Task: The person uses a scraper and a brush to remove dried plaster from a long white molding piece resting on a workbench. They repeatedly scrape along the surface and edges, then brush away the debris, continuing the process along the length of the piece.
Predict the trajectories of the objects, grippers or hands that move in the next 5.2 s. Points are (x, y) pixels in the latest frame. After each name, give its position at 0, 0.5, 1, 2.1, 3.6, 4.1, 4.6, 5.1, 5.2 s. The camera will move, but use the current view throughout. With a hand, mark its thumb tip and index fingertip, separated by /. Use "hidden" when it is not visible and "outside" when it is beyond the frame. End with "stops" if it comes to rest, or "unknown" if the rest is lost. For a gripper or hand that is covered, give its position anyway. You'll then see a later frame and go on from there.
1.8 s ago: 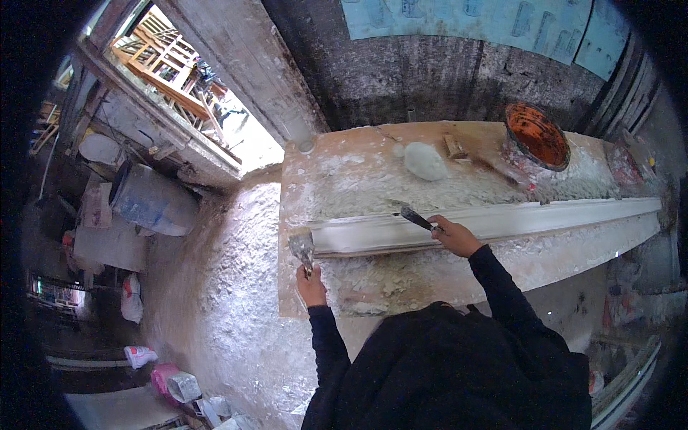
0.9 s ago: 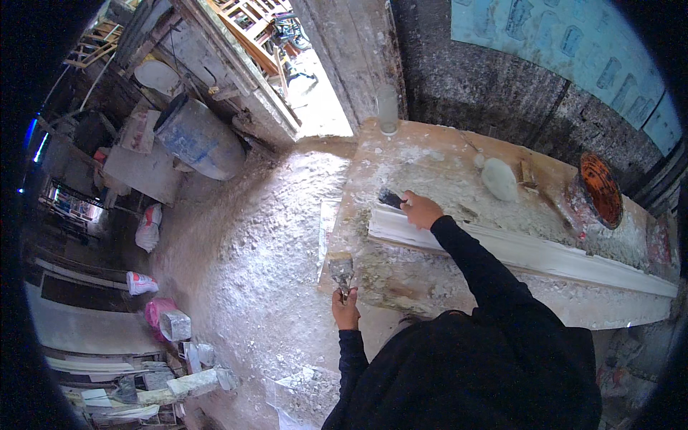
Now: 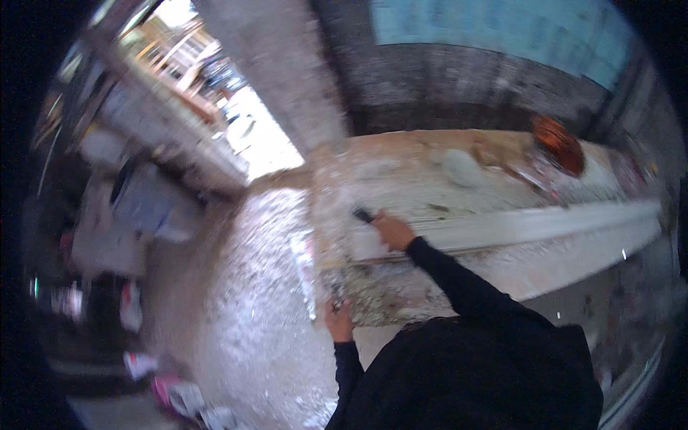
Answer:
plaster-caked paintbrush: (337, 288) (367, 249) (572, 252) (607, 217) (649, 211) (647, 216) stops
dark metal scraper: (367, 217) (462, 222) (579, 318) (632, 302) (659, 202) stops
left hand: (349, 298)/(341, 297) (380, 270)/(369, 268) (566, 269)/(559, 261) (606, 224)/(601, 220) (650, 218)/(647, 214) (650, 225)/(646, 222) stops
right hand: (377, 239)/(375, 227) (467, 238)/(469, 235) (577, 328)/(573, 329) (633, 307)/(629, 309) (661, 208)/(661, 205) (661, 202)/(660, 200) stops

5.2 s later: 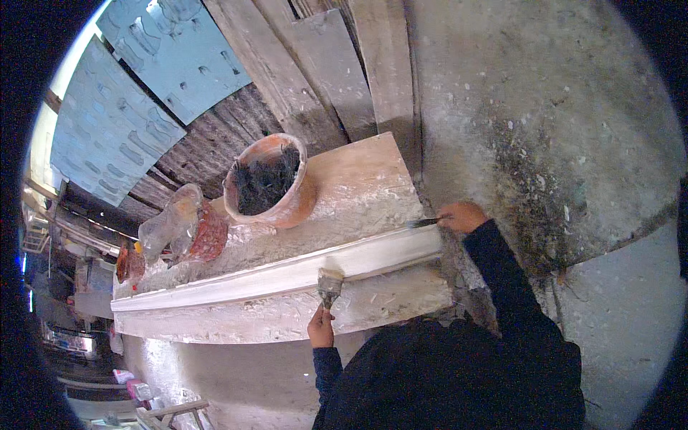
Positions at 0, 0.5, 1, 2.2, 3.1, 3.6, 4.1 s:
dark metal scraper: (427, 223) (438, 219) (446, 223) (440, 219) (420, 223) (419, 228) (470, 232)
left hand: (327, 310)/(324, 303) (327, 310)/(325, 304) (326, 309)/(324, 304) (324, 309)/(322, 303) (324, 308)/(323, 302) (322, 307)/(322, 301) (316, 298)/(317, 291)
right hand: (445, 224)/(442, 216) (452, 224)/(452, 216) (456, 227)/(452, 221) (452, 223)/(451, 217) (433, 229)/(438, 225) (430, 241)/(431, 223) (465, 244)/(471, 227)

